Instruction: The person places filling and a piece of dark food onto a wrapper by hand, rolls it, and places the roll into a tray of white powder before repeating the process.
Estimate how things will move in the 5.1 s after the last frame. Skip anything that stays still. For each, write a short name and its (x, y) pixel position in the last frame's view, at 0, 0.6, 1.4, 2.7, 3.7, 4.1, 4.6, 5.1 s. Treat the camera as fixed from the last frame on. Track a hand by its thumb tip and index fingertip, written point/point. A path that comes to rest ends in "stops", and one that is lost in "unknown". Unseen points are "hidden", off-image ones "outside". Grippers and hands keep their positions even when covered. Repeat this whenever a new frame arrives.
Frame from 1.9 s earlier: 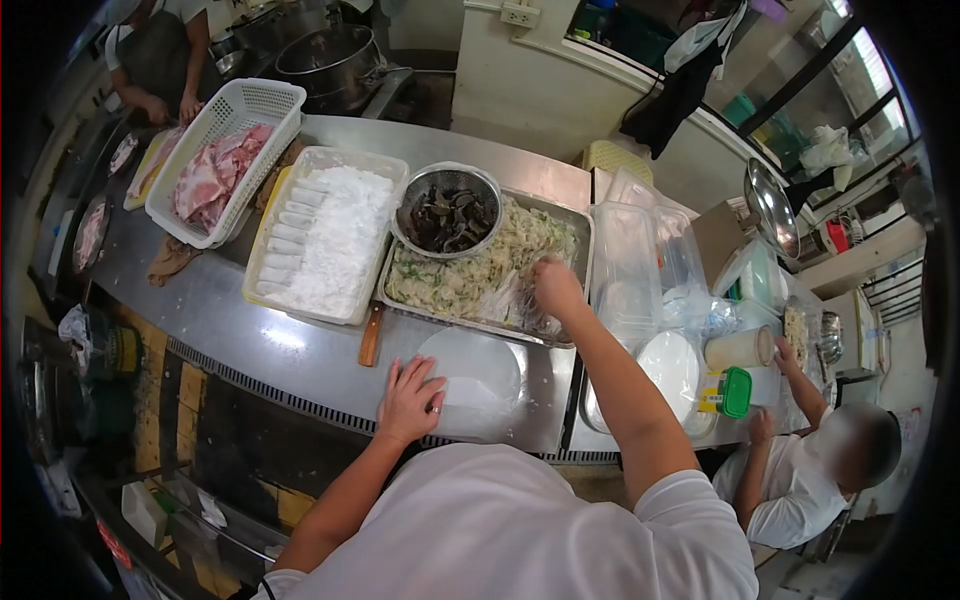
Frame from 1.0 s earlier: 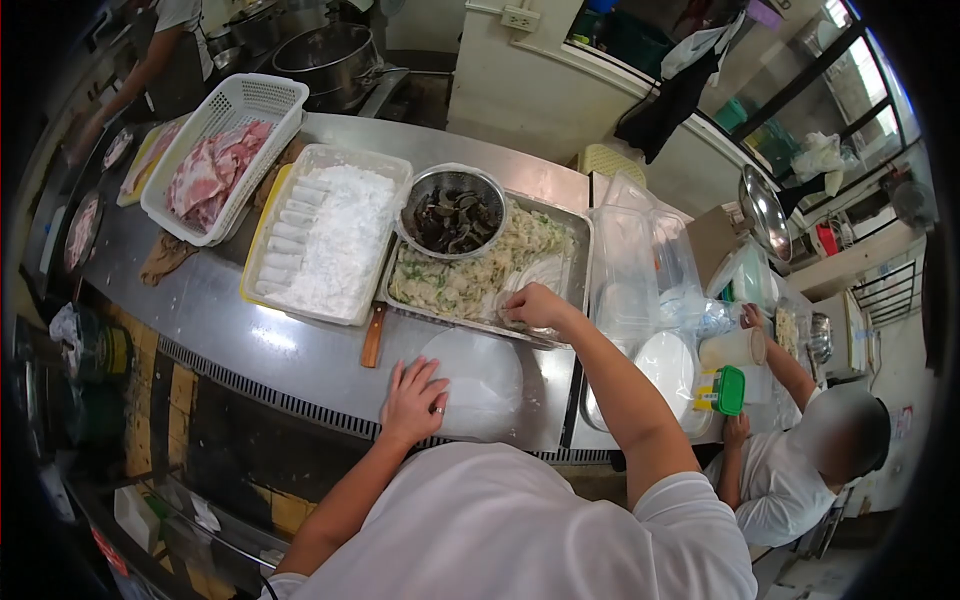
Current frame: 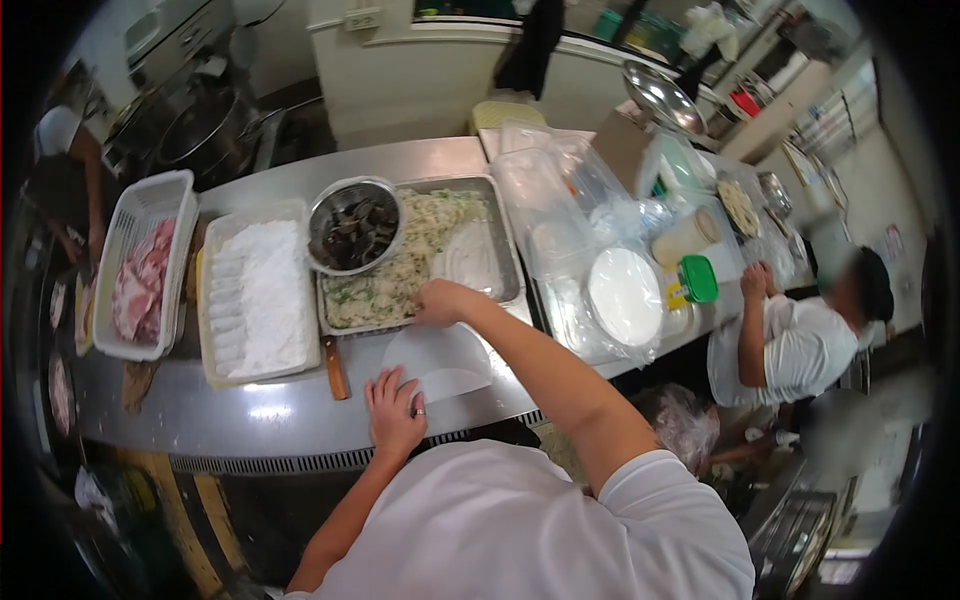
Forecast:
portion of pale green-flecked filling: hidden (424, 276) (427, 300) (426, 391) (436, 387) stops
right hand: (420, 317)/(425, 313) (424, 285)/(424, 283) (426, 305)/(428, 308) (438, 392)/(437, 389) (424, 326)/(415, 309) (445, 321)/(439, 318) (455, 379)/(451, 375) (397, 260)/(400, 254)

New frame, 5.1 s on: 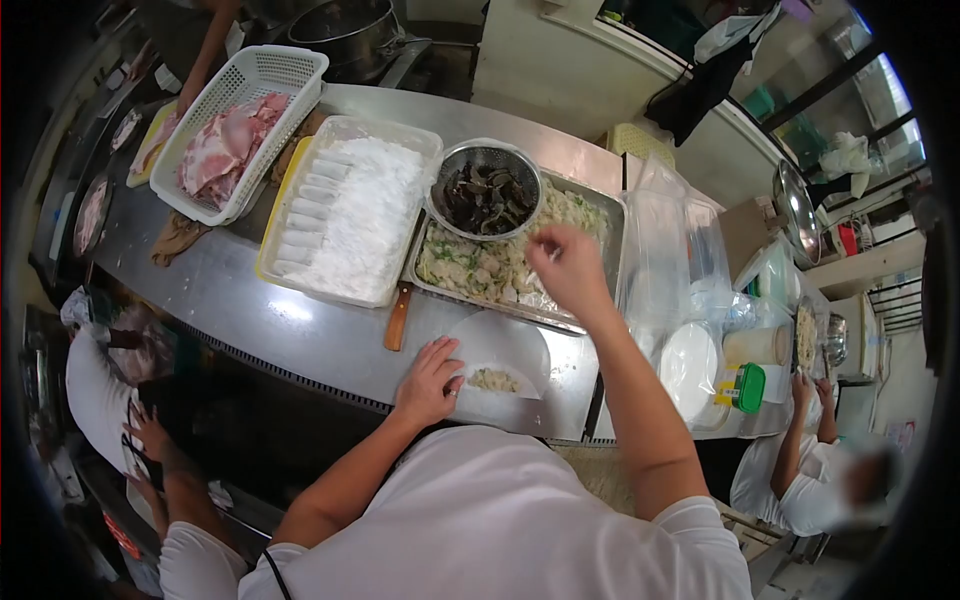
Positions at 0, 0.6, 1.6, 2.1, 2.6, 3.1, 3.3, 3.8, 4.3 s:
dark food piece: hidden hidden hidden (504, 185) (495, 375) (493, 382) (502, 381) stops
left hand: (457, 380)/(460, 367) (453, 382)/(458, 370) (454, 381)/(459, 371) (455, 381)/(458, 371) (458, 381)/(462, 371) (458, 382)/(463, 372) (459, 374)/(460, 358) (459, 357)/(451, 347) (459, 403)/(449, 403)
right hand: (528, 250)/(531, 244) (497, 201)/(496, 200) (500, 201)/(497, 197) (507, 195)/(505, 189) (504, 377)/(504, 370) (503, 386)/(499, 380) (528, 379)/(524, 371) (538, 377)/(546, 371) (526, 396)/(531, 399)

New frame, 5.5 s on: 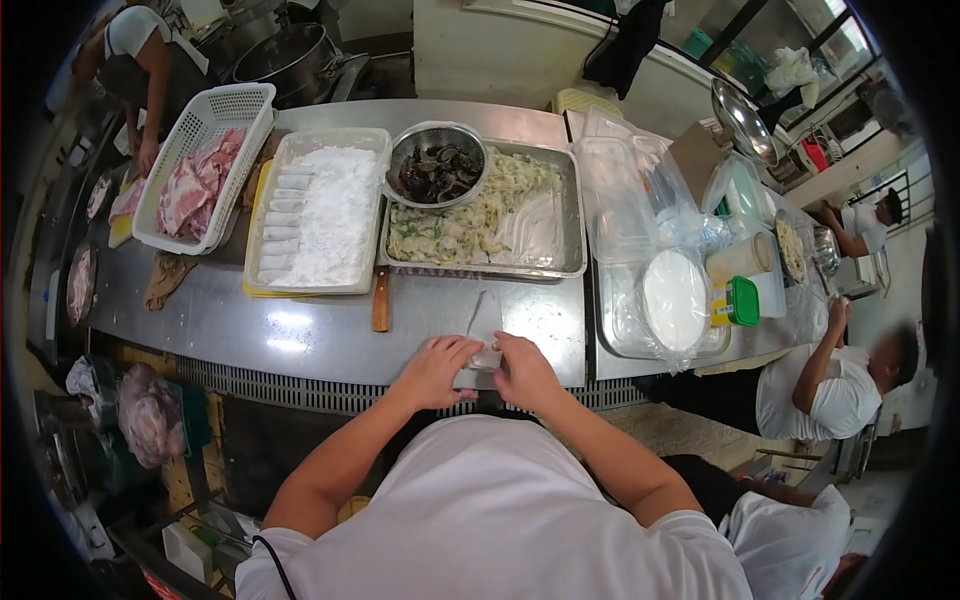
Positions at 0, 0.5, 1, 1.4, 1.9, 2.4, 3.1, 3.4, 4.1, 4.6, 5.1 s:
thin round white wrapper: (482, 346) (487, 359) (491, 350) (487, 347) (493, 343) (489, 354) (490, 355) (490, 355) (490, 339) (484, 331) (392, 271)
left hand: (471, 392)/(482, 346) (477, 385)/(484, 370) (486, 351)/(486, 345) (479, 354)/(483, 344) (483, 354)/(492, 334) (482, 365)/(489, 346) (482, 367)/(488, 349) (482, 365)/(487, 348) (484, 345)/(490, 329) (461, 335)/(457, 311) (350, 331)/(339, 318)
right hand: (498, 373)/(494, 347) (496, 387)/(493, 369) (497, 371)/(496, 357) (498, 365)/(499, 351) (503, 348)/(508, 325) (513, 294)/(517, 267) (523, 340)/(491, 312) (531, 342)/(501, 318) (498, 347)/(500, 327) (494, 346)/(493, 315) (395, 283)/(396, 264)

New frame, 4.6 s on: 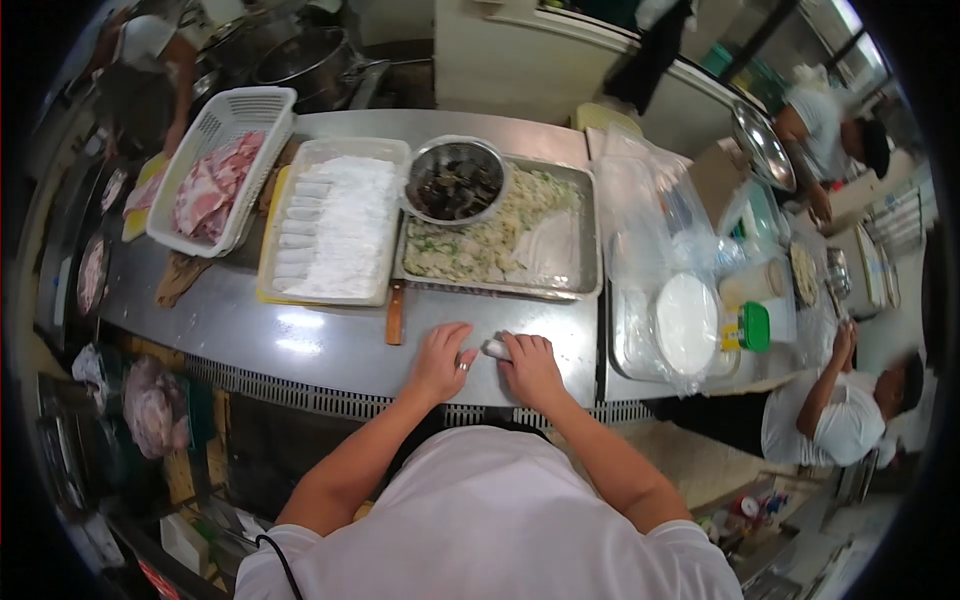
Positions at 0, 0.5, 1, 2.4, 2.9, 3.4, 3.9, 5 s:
thin round white wrapper: (497, 349) (406, 286) (315, 159) hidden hidden hidden hidden (319, 170)
thin round white wrapper: hidden hidden hidden hidden (691, 321) (693, 320) (670, 337) (502, 348)
left hand: (473, 353)/(471, 329) (363, 343)/(352, 329) (374, 342)/(362, 329) (539, 383)/(545, 364) (530, 367)/(530, 347) (533, 367)/(531, 346) (542, 377)/(546, 347) (495, 410)/(499, 371)
right hand: (506, 364)/(506, 334) (411, 299)/(412, 279) (323, 166)/(321, 159) (632, 373)/(637, 366) (680, 352)/(685, 345) (671, 351)/(677, 342) (639, 366)/(644, 358) (519, 378)/(529, 360)

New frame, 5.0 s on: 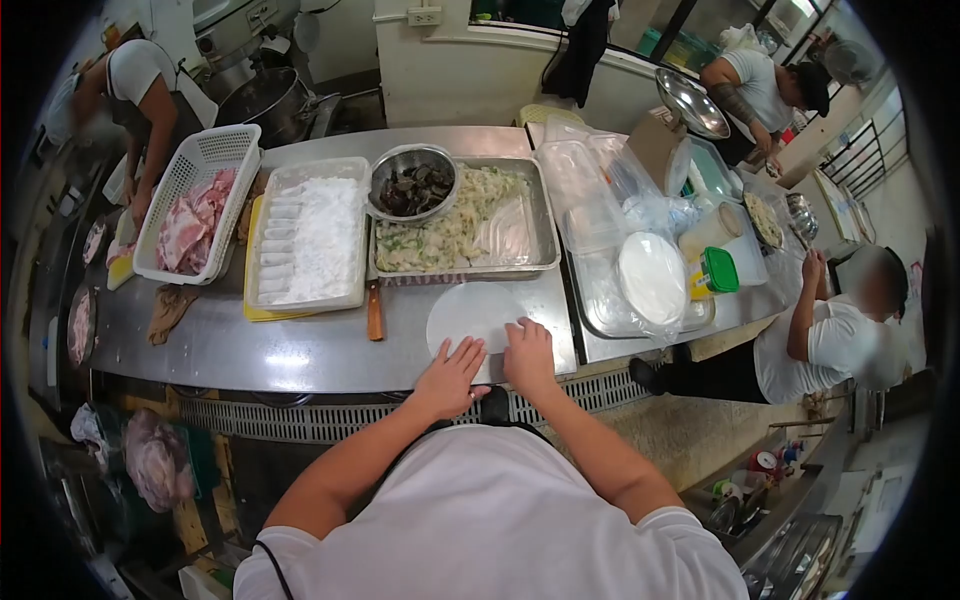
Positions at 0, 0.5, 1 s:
left hand: (482, 386)/(479, 348) (462, 361)/(463, 351) (458, 351)/(452, 333)
right hand: (498, 352)/(505, 333) (526, 348)/(535, 325) (479, 231)/(472, 216)

